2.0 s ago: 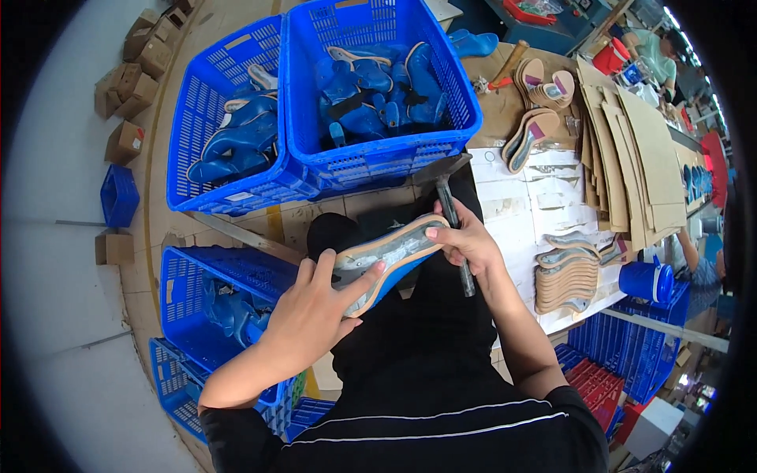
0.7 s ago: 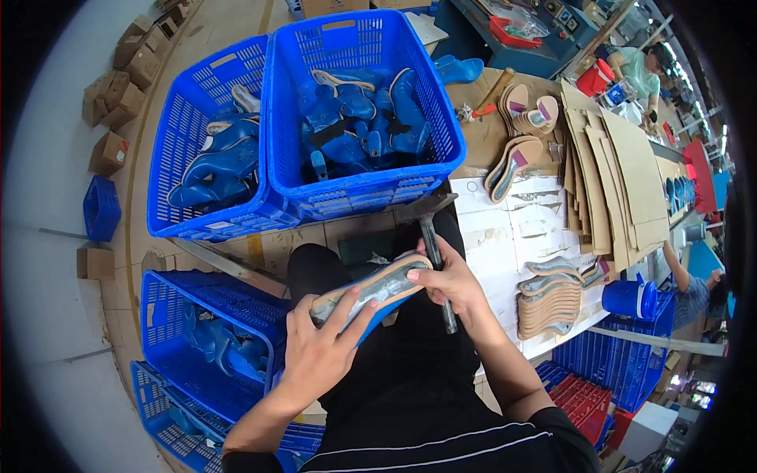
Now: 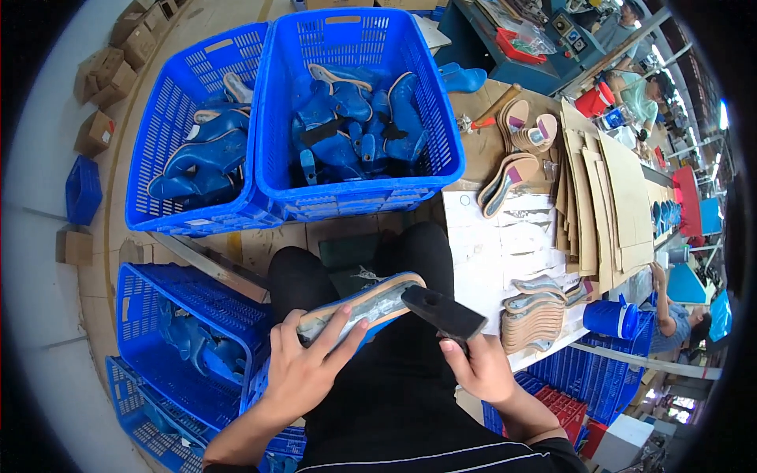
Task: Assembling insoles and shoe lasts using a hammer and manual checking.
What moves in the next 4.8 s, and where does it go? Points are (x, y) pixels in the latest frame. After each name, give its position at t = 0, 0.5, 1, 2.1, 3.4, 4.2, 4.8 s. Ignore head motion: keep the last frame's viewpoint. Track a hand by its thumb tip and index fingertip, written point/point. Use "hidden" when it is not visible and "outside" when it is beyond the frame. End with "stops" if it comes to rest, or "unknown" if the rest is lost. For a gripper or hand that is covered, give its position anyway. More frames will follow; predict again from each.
metal hammer: (450, 324) (500, 312) (497, 303) (442, 261) (483, 269) (443, 272) (387, 299)
blue shoe last: (369, 329) (371, 326) (371, 327) (351, 314) (374, 311) (350, 320) (345, 318)
tan insole with grey shank: (362, 307) (362, 307) (361, 308) (332, 296) (347, 275) (346, 306) (338, 298)
left hand: (328, 350)/(359, 325) (329, 347)/(358, 324) (327, 346)/(358, 321) (279, 326)/(262, 309) (316, 331)/(283, 244) (311, 364)/(264, 299) (316, 327)/(299, 292)
right hand: (442, 346)/(447, 329) (474, 350)/(487, 323) (482, 333)/(484, 320) (406, 302)/(426, 282) (443, 290)/(461, 286) (404, 315)/(427, 285) (401, 308)/(406, 285)

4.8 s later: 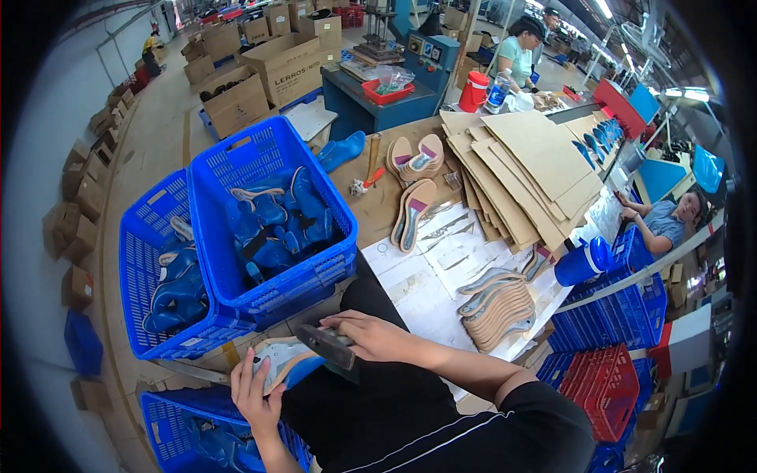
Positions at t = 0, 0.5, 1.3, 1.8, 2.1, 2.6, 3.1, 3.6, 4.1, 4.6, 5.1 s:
metal hammer: (332, 348) (444, 277) (436, 291) (432, 298) (432, 306) stops
blue shoe last: (300, 370) (317, 354) (315, 352) (321, 343) (321, 343) (325, 339) hidden hidden hidden hidden (309, 371)
tan insole with grey shank: (287, 356) (383, 242) (437, 226) stops
tan insole with grey shank: (414, 213) (414, 213) (414, 213) (414, 213) (414, 210) (430, 219) (337, 334) (323, 340) (326, 345) (323, 342) (304, 354)
left hand: (282, 382)/(263, 361) (301, 354)/(274, 332) (298, 344)/(282, 325) (292, 337)/(279, 321) (292, 336)/(278, 321) (289, 333)/(276, 321) (232, 330)/(237, 314) (265, 357)/(257, 340) (296, 390)/(283, 350) (291, 390)/(279, 356) (284, 395)/(279, 365)
right hand: (341, 350)/(337, 332) (421, 274)/(425, 277) (428, 293)/(438, 289) (421, 291)/(429, 289) (390, 241)/(410, 217) (444, 237)/(437, 227) (349, 316)/(336, 320) (333, 362)/(320, 326) (334, 369)/(318, 331) (339, 362)/(323, 329) (342, 339)/(323, 328)

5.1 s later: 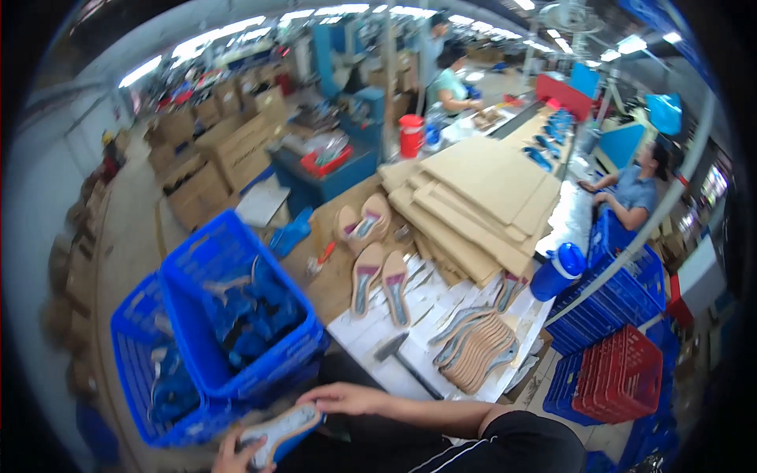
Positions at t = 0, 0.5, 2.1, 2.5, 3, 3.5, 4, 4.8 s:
metal hammer: (407, 364) (407, 364) (407, 364) (407, 364) (405, 356) (348, 394) (326, 418) (336, 404)
blue shoe last: (291, 442) (281, 442) (284, 442) (286, 444) (303, 431) (294, 452) (281, 455) (286, 449)
tan insole with grey shank: (279, 429) (267, 429) (270, 427) (274, 427) (281, 432) (277, 452) (250, 460) (259, 447)
left hand: (272, 464)/(261, 440) (275, 464)/(268, 440) (273, 472)/(272, 447) (272, 470)/(266, 446) (278, 471)/(267, 444) outside/(269, 450) outside/(277, 447) outside/(277, 449)
right hand: (316, 411)/(300, 403) (319, 403)/(305, 399) (320, 406)/(306, 403) (345, 382)/(338, 370) (402, 364)/(411, 360) (351, 406)/(353, 394) (341, 425)/(350, 412) (348, 419)/(360, 411)

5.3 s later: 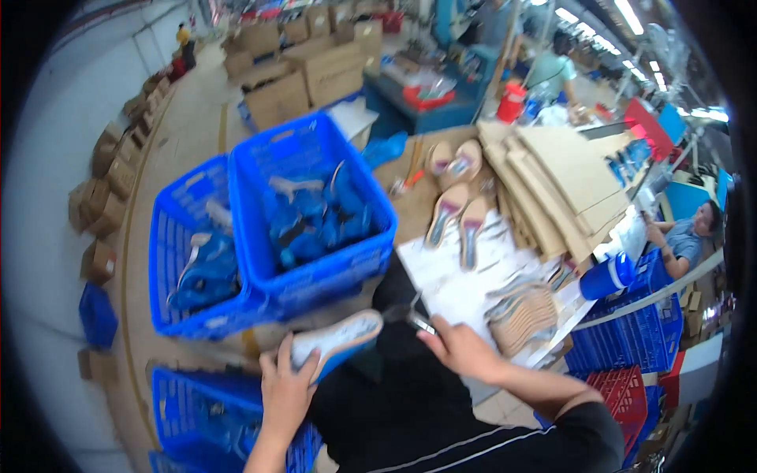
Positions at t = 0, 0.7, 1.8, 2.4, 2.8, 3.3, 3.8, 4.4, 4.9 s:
metal hammer: (419, 322) (455, 310) (438, 329) (438, 329) hidden hidden hidden hidden hidden
blue shoe last: (341, 356) (332, 351) (323, 317) (327, 349) (211, 264) stops
tan insole with grey shank: (335, 339) (335, 349) (144, 327) (227, 399) (143, 356) stops
left hand: (312, 388)/(319, 355) (294, 376)/(271, 346) (256, 287)/(248, 270) (256, 362)/(239, 356) (271, 387)/(257, 385) (258, 392)/(252, 401) (243, 395)/(249, 397) (248, 387)/(250, 393) (251, 384)/(250, 391)
right hand: (419, 339)/(433, 335) (443, 316)/(449, 309) (368, 363)/(347, 338) (326, 371)/(321, 348) (232, 258)/(229, 249) (256, 306)/(249, 282) (253, 301)/(246, 281) (252, 290)/(245, 270) (252, 288)/(244, 269)

